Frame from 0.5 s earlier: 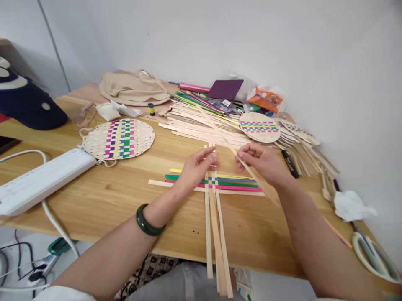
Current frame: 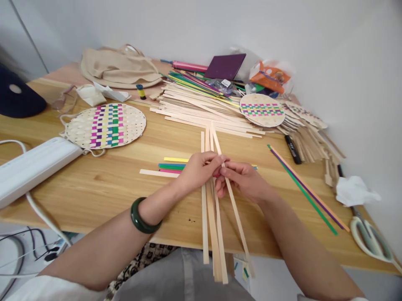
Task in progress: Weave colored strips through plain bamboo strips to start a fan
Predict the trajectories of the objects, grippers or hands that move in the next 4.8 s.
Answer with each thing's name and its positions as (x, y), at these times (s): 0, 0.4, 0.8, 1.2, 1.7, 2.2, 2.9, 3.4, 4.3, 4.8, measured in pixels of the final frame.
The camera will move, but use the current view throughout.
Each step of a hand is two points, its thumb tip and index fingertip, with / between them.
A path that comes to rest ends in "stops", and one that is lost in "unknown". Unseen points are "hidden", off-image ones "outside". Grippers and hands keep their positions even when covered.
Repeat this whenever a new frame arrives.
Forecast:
woven lattice of colored and plain strips: (210, 171) (210, 171) (209, 171) (209, 171) (210, 171) (210, 173) (210, 173) (201, 199) stops
plain bamboo strip: (229, 186) (249, 180) (238, 172) (245, 157) (239, 168) (239, 169) (239, 170) (233, 199) (238, 205) (238, 204)
left hand: (225, 156)/(229, 165) (215, 176)/(222, 160) (202, 182)/(206, 161) (204, 178)/(208, 162) (206, 178)/(209, 163) (205, 181)/(210, 164) (206, 180)/(209, 162) (192, 211)/(195, 186) (198, 202)/(193, 186) (196, 199)/(192, 185)
right hand: (221, 168)/(218, 177) (241, 150)/(236, 156) (228, 166)/(221, 166) (240, 160)/(230, 152) (218, 180)/(218, 165) (221, 182)/(217, 166) (220, 183)/(218, 167) (212, 211)/(211, 190) stops

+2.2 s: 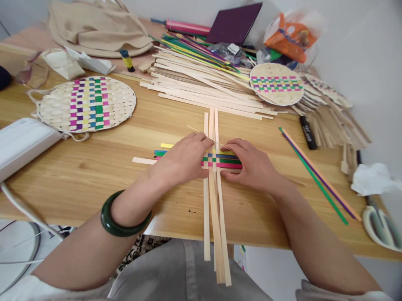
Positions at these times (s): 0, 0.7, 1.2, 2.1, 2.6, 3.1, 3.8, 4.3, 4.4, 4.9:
woven lattice of colored and plain strips: (212, 161) (212, 160) (202, 188) (204, 188) (204, 188) (203, 188) (204, 188) (202, 189) (202, 191) (202, 198)
plain bamboo strip: (246, 156) (246, 156) (238, 189) (243, 195) (243, 195) (241, 196) (239, 193) (238, 194) (239, 196) (297, 238)
left hand: (206, 169)/(212, 150) (207, 168)/(211, 148) (192, 202)/(195, 175) (198, 192)/(193, 175) (197, 188)/(192, 173) (196, 189)/(191, 175) (196, 188)/(193, 175) (197, 189)/(195, 176) (196, 189)/(193, 175) (190, 200)/(192, 188)
right hand: (224, 170)/(221, 152) (223, 171)/(222, 154) (214, 202)/(213, 179) (213, 203)/(211, 181) (212, 202)/(210, 179) (213, 202)/(210, 182) (212, 200)/(209, 178) (212, 202)/(209, 181) (213, 203)/(208, 182) (277, 227)/(259, 207)

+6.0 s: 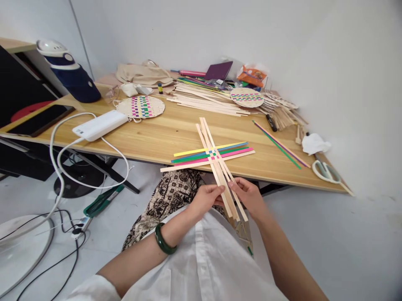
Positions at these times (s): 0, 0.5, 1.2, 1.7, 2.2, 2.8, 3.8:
woven lattice of colored and plain strips: (212, 155) (208, 159) (208, 160) (206, 152) (201, 148) (203, 147) (204, 145)
plain bamboo strip: (236, 187) (237, 186) (245, 183) (239, 148) (244, 141) (241, 145) (255, 140)
left hand: (231, 185)/(230, 195) (232, 189)/(230, 199) (222, 177)/(224, 182) (207, 134)/(204, 131) (206, 132)/(202, 130) (209, 136)/(204, 131) (209, 134)/(203, 130)
right hand: (228, 183)/(229, 187) (228, 185)/(228, 186) (234, 182)/(233, 183) (237, 155)/(234, 156) (230, 134)/(228, 135) (220, 138)/(218, 138) (235, 133)/(231, 133)

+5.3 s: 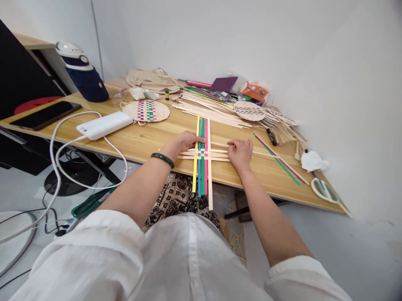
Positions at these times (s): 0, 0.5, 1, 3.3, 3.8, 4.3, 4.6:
plain bamboo strip: (246, 151) (250, 159) (251, 161) (247, 155) (251, 150) (255, 147) (257, 147)
right hand: (231, 147)/(226, 147) (227, 139)/(223, 140) (218, 145)/(215, 147) (222, 145)/(219, 149) (221, 145)/(219, 146) stops

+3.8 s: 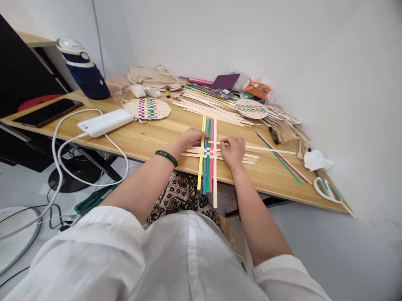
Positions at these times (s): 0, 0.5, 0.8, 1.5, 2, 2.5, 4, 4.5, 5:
plain bamboo strip: (252, 148) (256, 146) (258, 145) (262, 142) (245, 150) (246, 148) (243, 148) (243, 149) (247, 147)

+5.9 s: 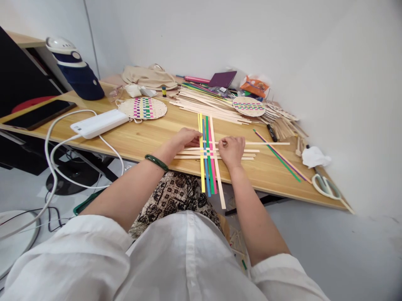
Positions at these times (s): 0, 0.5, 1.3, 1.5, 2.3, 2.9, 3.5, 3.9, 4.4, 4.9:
woven lattice of colored and plain strips: (209, 153) (209, 154) (206, 155) (206, 156) (207, 159) (207, 160) (207, 160) (206, 160) (207, 143) (207, 134)
plain bamboo strip: (247, 144) (246, 143) (242, 143) (240, 146) (241, 152) (222, 152) (220, 152) (215, 151) (215, 137) (214, 128)
left hand: (204, 136)/(203, 137) (205, 139)/(203, 138) (207, 140)/(204, 138) (207, 140)/(206, 138) (218, 167)/(217, 153) (217, 178)/(214, 161) unknown
right hand: (221, 142)/(219, 145) (222, 142)/(219, 146) (217, 141)/(216, 145) (214, 142)/(213, 147) (232, 150)/(230, 152) (220, 150)/(218, 154) (230, 151)/(226, 154) (222, 151)/(219, 151) (219, 148)/(218, 139) (215, 137)/(214, 129)

